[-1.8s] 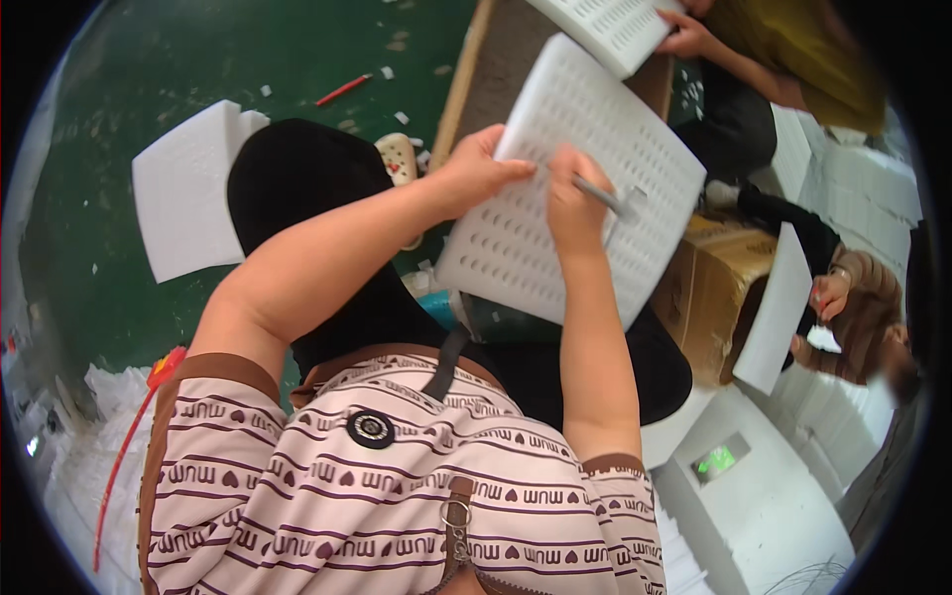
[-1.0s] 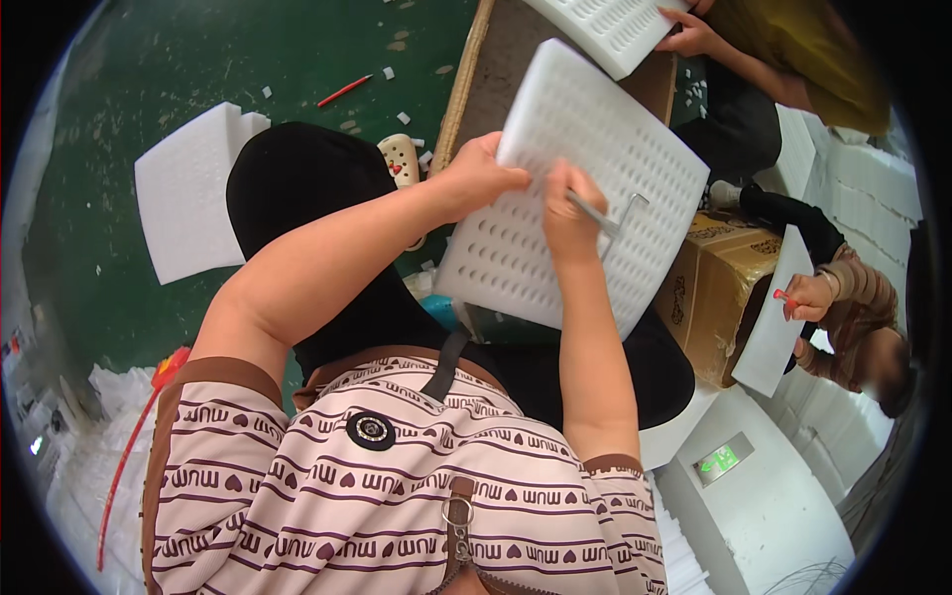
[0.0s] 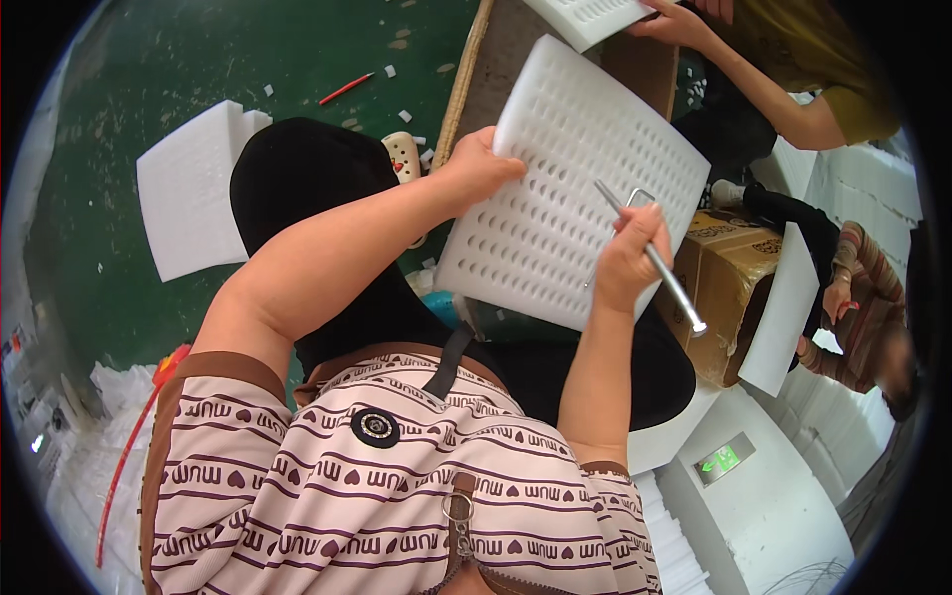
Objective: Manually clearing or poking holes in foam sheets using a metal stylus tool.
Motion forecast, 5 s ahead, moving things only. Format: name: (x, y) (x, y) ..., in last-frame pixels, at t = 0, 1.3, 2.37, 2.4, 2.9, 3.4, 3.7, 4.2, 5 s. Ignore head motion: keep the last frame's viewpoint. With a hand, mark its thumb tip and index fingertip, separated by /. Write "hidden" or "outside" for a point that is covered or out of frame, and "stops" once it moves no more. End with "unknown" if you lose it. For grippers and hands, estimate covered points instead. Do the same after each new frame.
thick straight metal stylus: (650, 253) (636, 239) (608, 212) (609, 204) (678, 277) (649, 219) (690, 261) (670, 218) (648, 206)
L-shaped metal hex key: (620, 220) (638, 200) (631, 216) (630, 218) (614, 243) (599, 273) (615, 249) (603, 259) (617, 250)
right hand: (639, 201)/(610, 211) (605, 188)/(596, 205) (599, 179)/(586, 198) (596, 178)/(586, 197) (668, 233)/(642, 244) (626, 187)/(607, 204) (678, 207)/(650, 220) (655, 174)/(632, 194) (637, 166)/(616, 188)

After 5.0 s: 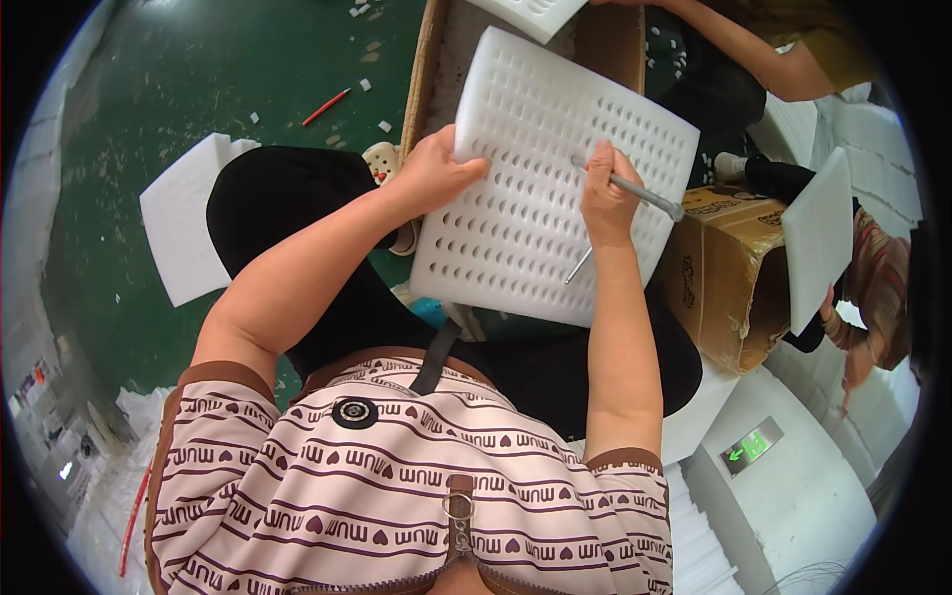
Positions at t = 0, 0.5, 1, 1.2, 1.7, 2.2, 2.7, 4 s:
thick straight metal stylus: (628, 186) (590, 182) (634, 44) (609, 22) (610, 19) hidden hidden hidden
L-shaped metal hex key: (601, 236) (609, 229) (606, 240) (609, 240) (608, 243) (603, 233) (623, 221) (602, 216)
right hand: (610, 146)/(593, 172) (596, 143)/(586, 162) (616, 36)/(615, 60) (586, 6)/(589, 29) outside/(605, 19) (591, 210)/(602, 237) (621, 210)/(616, 216) (577, 201)/(565, 205)

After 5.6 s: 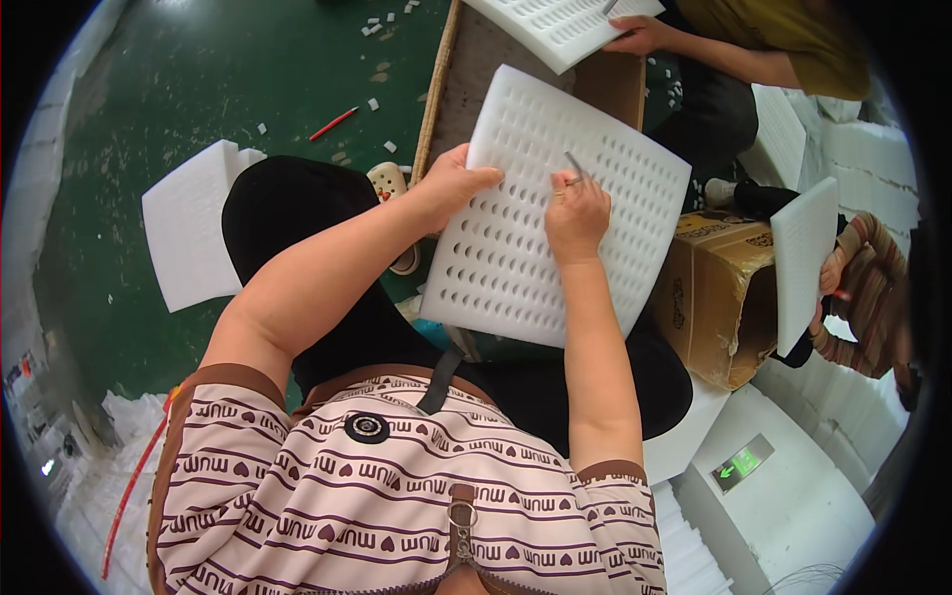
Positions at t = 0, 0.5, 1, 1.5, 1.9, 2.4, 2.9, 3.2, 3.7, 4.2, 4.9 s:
white perforated foam sheet: (558, 210) (556, 209) (556, 210) (557, 210) (557, 211) (559, 211) (559, 210) (557, 210) (558, 207) (550, 223) (548, 227)
L-shaped metal hex key: (577, 168) (593, 177) (588, 180) (596, 179) (614, 174) (591, 180) (586, 171) (560, 161) (608, 169) (616, 226) (644, 211)
left hand: (492, 180)/(497, 163) (494, 181)/(497, 162) (496, 180)/(499, 164) (498, 181)/(500, 170) (500, 180)/(502, 170) (501, 180)/(501, 166) (502, 187)/(503, 162) (503, 184)/(504, 149) (499, 182)/(504, 152) (500, 156)/(502, 148) (497, 168)/(498, 156)
right hand: (570, 173)/(569, 180) (566, 170)/(564, 178) (558, 168)/(555, 175) (591, 167)/(577, 174) (616, 169)/(602, 171) (565, 161)/(552, 168) (554, 155)/(543, 166) (528, 152)/(525, 159) (597, 156)/(583, 163) (620, 210)/(604, 216) (614, 190)/(601, 194)

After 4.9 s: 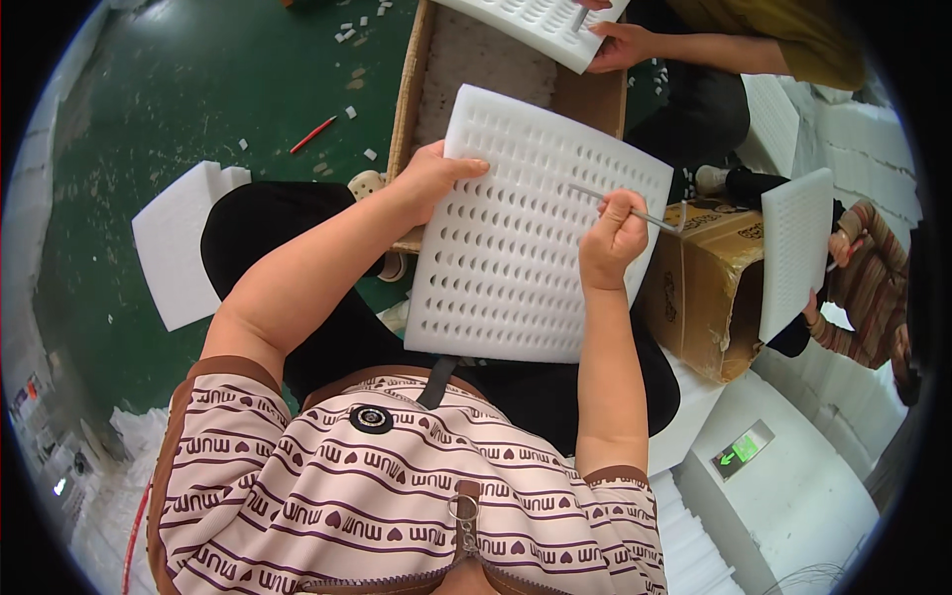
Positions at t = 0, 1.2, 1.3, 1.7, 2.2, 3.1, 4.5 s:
white perforated foam sheet: (535, 228) (534, 226) (535, 223) (534, 222) (536, 224) (538, 228) (565, 185)
L-shaped metal hex key: (631, 210) (584, 191) (597, 197) (585, 194) (563, 179) (522, 161) (704, 222)
left hand: (483, 172)/(484, 158) (486, 176)/(489, 164) (488, 175)/(491, 162) (488, 165)/(490, 160) (484, 135)/(497, 155) (476, 128)/(500, 139) (452, 109)/(468, 117)
right hand: (600, 189)/(587, 194) (559, 183)/(555, 188) (557, 181)/(555, 186) (547, 176)/(545, 180) (535, 167)/(529, 176) (509, 158)/(506, 167) (678, 231)/(666, 220)

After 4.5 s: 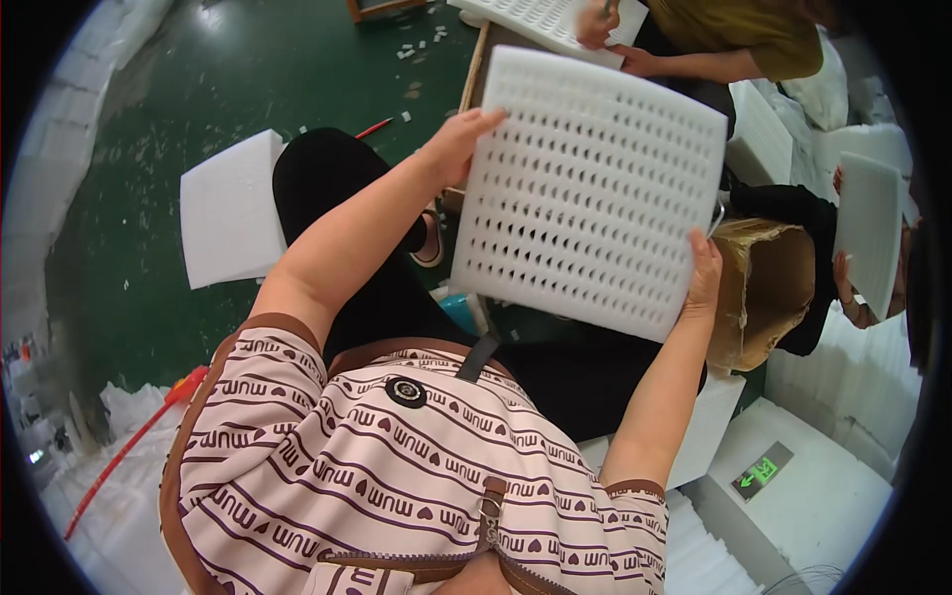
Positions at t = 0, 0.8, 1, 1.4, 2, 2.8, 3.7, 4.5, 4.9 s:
white perforated foam sheet: (592, 190) (611, 165) (614, 168) (618, 167) (595, 187) (566, 105) (539, 136) (570, 183) (582, 183)
L-shaped metal hex key: (714, 225) hidden hidden hidden hidden hidden hidden (653, 230) (647, 229)
left hand: (497, 117)/(508, 129) (509, 172)/(528, 159) (512, 164)/(530, 149) (501, 161)/(530, 171) (530, 90)/(523, 39) (477, 48)/(477, 54) (527, 225)/(530, 218) (504, 197)/(518, 187) (519, 192)/(522, 179)
right hand: (691, 233)/(680, 226) (714, 233)/(696, 216) (713, 236)/(697, 218) (716, 234)/(701, 217) (682, 238)/(674, 225) (733, 242)/(725, 241) (615, 194)/(608, 194) (662, 209)/(637, 205) (651, 220)/(628, 220)

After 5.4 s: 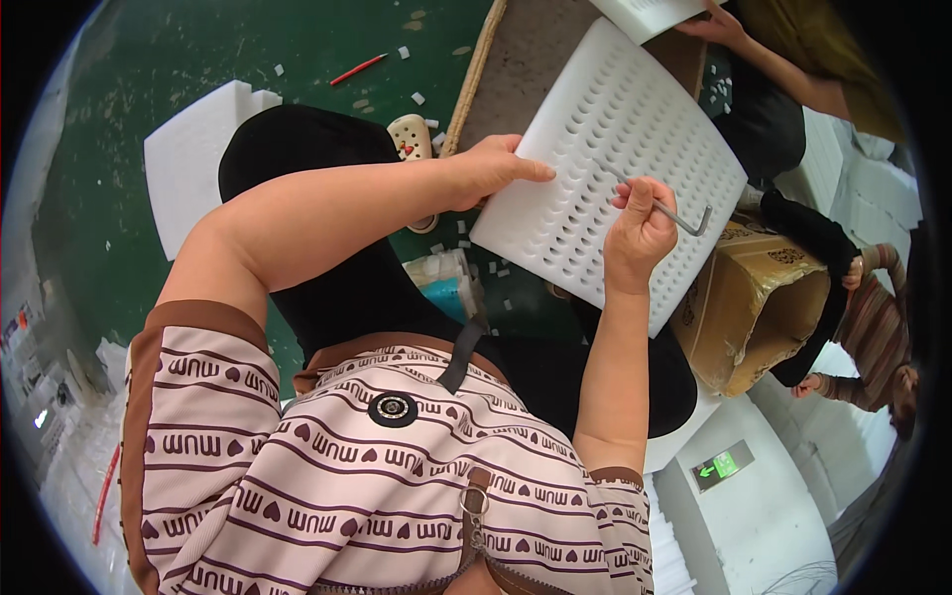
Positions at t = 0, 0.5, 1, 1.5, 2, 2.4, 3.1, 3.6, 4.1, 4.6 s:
L-shaped metal hex key: (654, 202) (653, 195) (646, 178) (631, 168) (641, 191) (639, 205) (602, 177) (600, 183) (633, 209) (641, 219)
left hand: (545, 184)/(548, 160) (545, 183)/(551, 143) (546, 179)/(552, 132) (543, 180)/(549, 123) (545, 180)/(552, 122) (544, 182)/(553, 124) (546, 197)/(559, 126) (545, 196)/(558, 126) (543, 196)/(556, 127) (543, 204)/(558, 131)
right hand: (642, 182)/(626, 185) (635, 171)/(622, 174) (629, 157)/(614, 165) (616, 146)/(597, 161) (627, 169)/(608, 179) (613, 177)/(598, 185) (594, 170)/(579, 184) (598, 174)/(583, 186) (610, 186)/(593, 197) (612, 195)/(595, 205)

